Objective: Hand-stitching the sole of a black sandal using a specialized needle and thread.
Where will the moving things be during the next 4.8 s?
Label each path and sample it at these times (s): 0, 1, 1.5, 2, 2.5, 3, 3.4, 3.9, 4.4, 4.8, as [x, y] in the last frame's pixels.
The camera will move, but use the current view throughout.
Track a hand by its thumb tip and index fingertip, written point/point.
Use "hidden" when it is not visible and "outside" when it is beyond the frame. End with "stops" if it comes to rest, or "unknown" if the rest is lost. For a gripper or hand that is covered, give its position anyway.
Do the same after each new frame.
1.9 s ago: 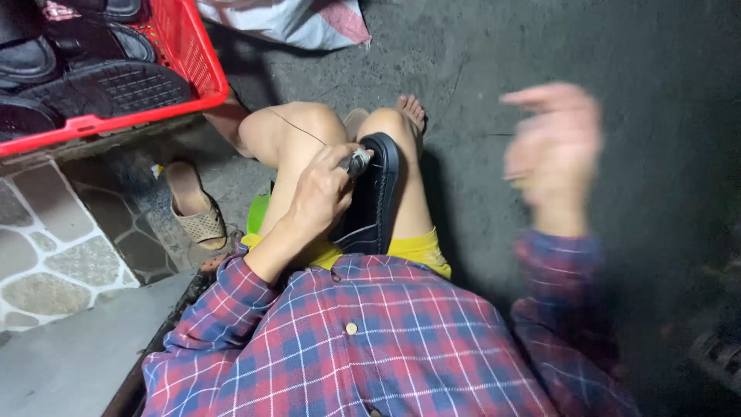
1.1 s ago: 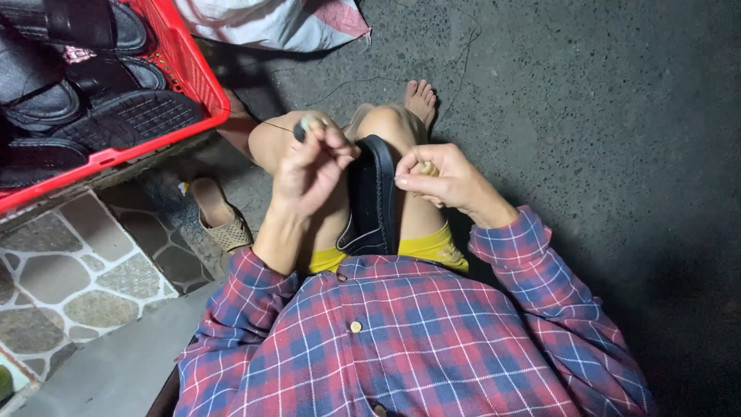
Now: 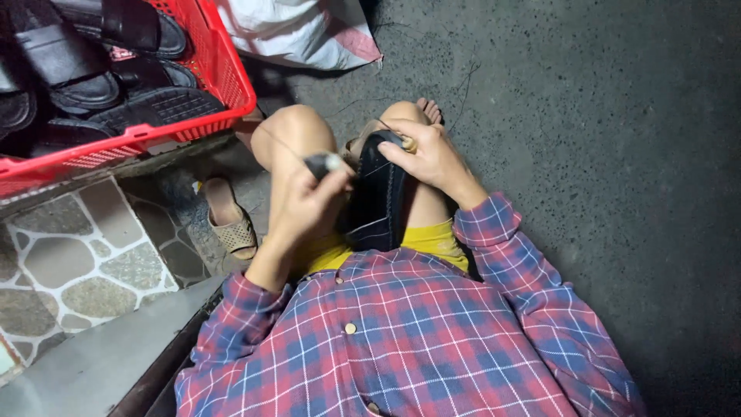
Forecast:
black sandal: [379, 191] [396, 207] [381, 205] [376, 202] [376, 202] [376, 202] [384, 206] [380, 197] stops
wooden-handled stitching awl: [401, 139] [436, 190] [411, 185] [433, 196] [437, 80] [438, 159] hidden hidden hidden hidden
black thread: [284, 144] [465, 178] [287, 220] [305, 192] [345, 185] [304, 156] [307, 170] [304, 166] [300, 164] [299, 159]
left hand: [344, 168]/[346, 167] [381, 239]/[380, 241] [361, 242]/[366, 241] [264, 201]/[252, 183] [333, 154]/[334, 154] [252, 105]/[238, 91] [399, 227]/[380, 194] [394, 216]/[387, 160] stops
right hand: [380, 146]/[378, 123] [429, 193]/[426, 174] [396, 192]/[399, 169] [411, 212]/[407, 175] [415, 103]/[404, 97] [446, 135]/[447, 109] [419, 223]/[399, 206] [414, 219]/[393, 201] [420, 221]/[395, 200] [421, 221]/[395, 201]

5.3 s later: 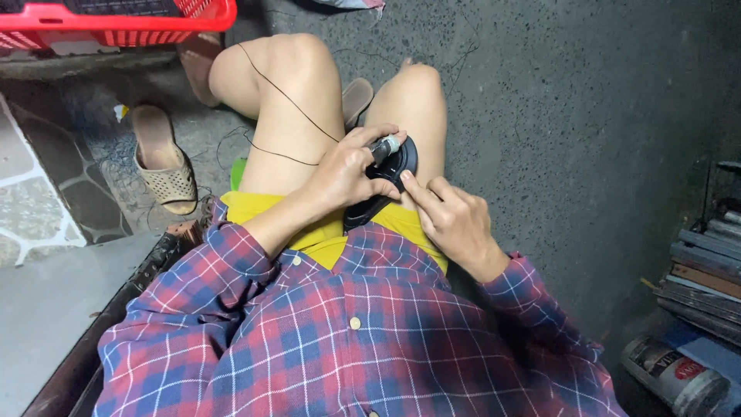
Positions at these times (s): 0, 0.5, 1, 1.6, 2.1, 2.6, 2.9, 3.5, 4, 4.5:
black sandal: [384, 174] [389, 177] [391, 176] [397, 183] stops
wooden-handled stitching awl: hidden [412, 184] [415, 188] [462, 214] [440, 225] [410, 212] [553, 210] [433, 187] [437, 177] [453, 190]
black thread: [295, 107] [298, 123] [290, 145] [302, 144] [309, 149] [304, 148] [303, 148] [307, 150] [390, 133] [350, 106]
left hand: [398, 197]/[399, 145] [369, 192]/[353, 193] [379, 184]/[375, 177] [380, 167]/[372, 157] [399, 208]/[384, 208] [390, 188]/[384, 188] [375, 178]/[371, 179] [380, 183]/[379, 181] [397, 11]/[399, 19] [417, 165]/[422, 165]
right hand: [419, 198]/[404, 184] [423, 199]/[411, 188] [423, 201]/[409, 184] [477, 233]/[457, 210] [413, 221]/[416, 218] [415, 214]/[403, 204] [566, 184]/[563, 172] [416, 185]/[422, 181] [413, 181]/[409, 180] [425, 195]/[427, 197]

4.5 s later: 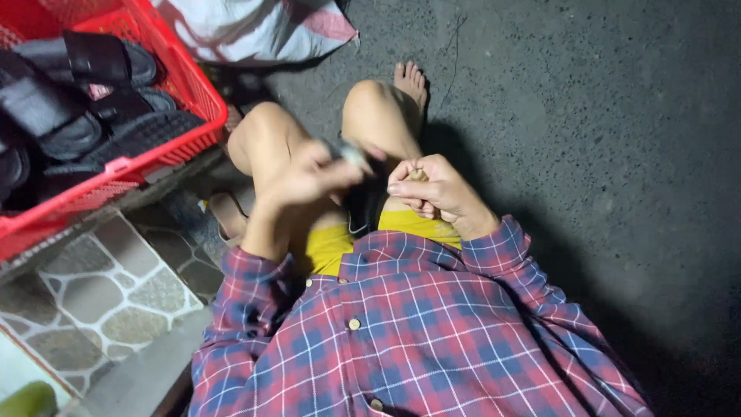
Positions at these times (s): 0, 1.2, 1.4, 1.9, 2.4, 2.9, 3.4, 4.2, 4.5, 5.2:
black sandal: [364, 199] [367, 188] [366, 188] [363, 188] [363, 188] [358, 177] stops
wooden-handled stitching awl: [416, 175] [412, 176] [416, 176] [405, 172] [403, 172] [407, 175] [408, 179] [423, 186] [409, 199] [668, 61]
black thread: [287, 145] [268, 193] [268, 193] [268, 192] [272, 193] [264, 195] [271, 194] [288, 181] [287, 182] [274, 180]
left hand: [359, 168]/[372, 165] [370, 163]/[360, 153] [376, 159]/[371, 145] [378, 159]/[372, 141] [373, 163]/[360, 150] [360, 199]/[363, 194] [368, 197]/[363, 173] [376, 196]/[372, 197] [377, 193]/[375, 196] [339, 183]/[339, 188]
right hand: [390, 189]/[394, 190] [417, 180]/[386, 170] [417, 181]/[386, 170] [409, 177]/[385, 171] [401, 179]/[384, 172] [404, 184]/[381, 175] [413, 187]/[380, 176] [399, 193]/[397, 188] [390, 203]/[398, 200] [682, 20]/[662, 19]

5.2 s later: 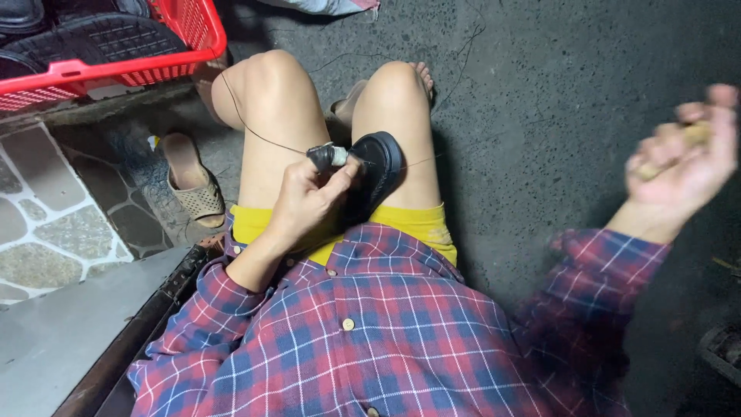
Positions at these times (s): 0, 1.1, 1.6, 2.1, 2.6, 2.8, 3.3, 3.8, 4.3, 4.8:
wooden-handled stitching awl: [683, 141] [415, 150] [424, 151] [419, 165] [419, 163] [418, 162] [412, 158] [404, 155] [418, 168] [455, 170]
black thread: [278, 145] [278, 92] [249, 72] [256, 128] [278, 144] [278, 145] [279, 147] [270, 147] [271, 158] [273, 160]
left hand: [353, 168]/[352, 173] [372, 20]/[378, 30] [281, 133]/[280, 112] [349, 146]/[344, 116] [385, 184]/[377, 139] [389, 185]/[379, 141] [390, 183]/[381, 138] [367, 183]/[355, 176] [366, 169]/[364, 169] [368, 157]/[368, 142]
right hand: [708, 110]/[693, 103] [390, 165]/[395, 168] [429, 164]/[406, 141] [429, 170]/[397, 154] [436, 170]/[400, 160] [435, 168]/[399, 160] [420, 164]/[399, 161] [408, 165]/[397, 160] [414, 178]/[395, 165] [483, 181]/[446, 163]

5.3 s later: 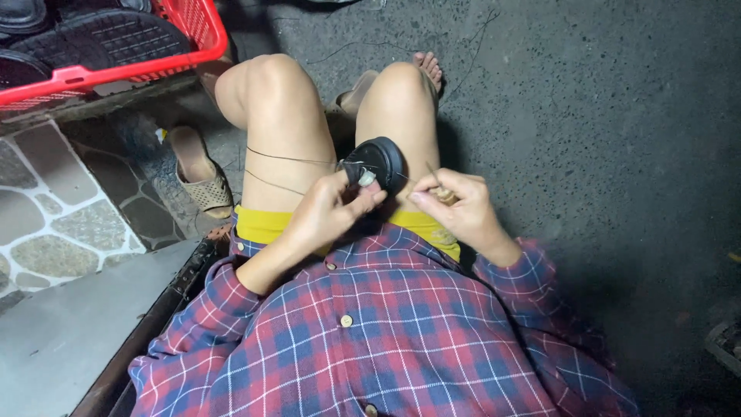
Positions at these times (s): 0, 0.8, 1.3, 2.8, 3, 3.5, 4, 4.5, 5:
black sandal: [377, 168] [377, 168] [377, 168] [370, 192] [377, 203] [378, 220] [371, 200] [364, 202] [364, 202]
wooden-handled stitching awl: [441, 192] [553, 187] [449, 170] [409, 155] [424, 172] [435, 196] [407, 192] [437, 220] [451, 215]
black thread: [289, 159] [282, 158] [288, 154] [349, 122] [350, 148] [211, 225] [308, 196] [255, 228] [280, 197]
left hand: [379, 196]/[375, 190] [363, 177]/[361, 181] [365, 180]/[361, 180] [307, 63]/[316, 64] [309, 124]/[312, 125] [334, 223]/[322, 236] [267, 211]/[261, 212] [336, 243]/[333, 226] [125, 128]/[115, 121]
right hand: [411, 198]/[412, 193] [560, 137]/[548, 120] [426, 172]/[430, 145] [382, 165]/[380, 137] [402, 178]/[397, 153] [411, 205]/[417, 176] [386, 199]/[391, 171] [409, 233]/[406, 194] [447, 214]/[441, 178]

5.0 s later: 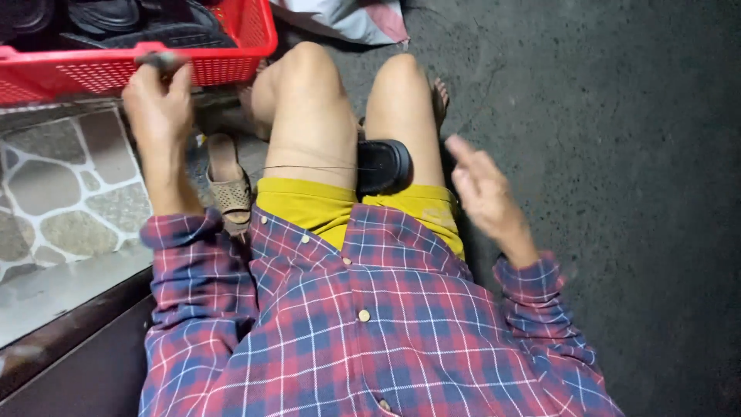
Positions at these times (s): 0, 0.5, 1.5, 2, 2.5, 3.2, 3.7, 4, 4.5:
wooden-handled stitching awl: [463, 176] [423, 188] [432, 190] [422, 184] [417, 180] [422, 188] [457, 194] [453, 198] [425, 210]
black thread: [307, 167] [294, 157] [295, 158] [296, 158] [295, 160] [298, 161] [297, 159] [316, 165] [315, 165]
left hand: [194, 80]/[188, 73] [390, 190]/[379, 163] [395, 192]/[397, 144] [398, 189]/[382, 166] [378, 187]/[361, 192] [382, 186]/[381, 176] [386, 170]/[371, 161] [374, 208]/[369, 196] [394, 190]/[387, 196]
right hand: [459, 173]/[454, 141] [427, 199]/[406, 176] [428, 202]/[404, 175] [427, 194]/[406, 177] [421, 195]/[409, 180] [421, 200]/[406, 181] [471, 213]/[449, 190] [430, 199]/[432, 187] [409, 207]/[408, 205]

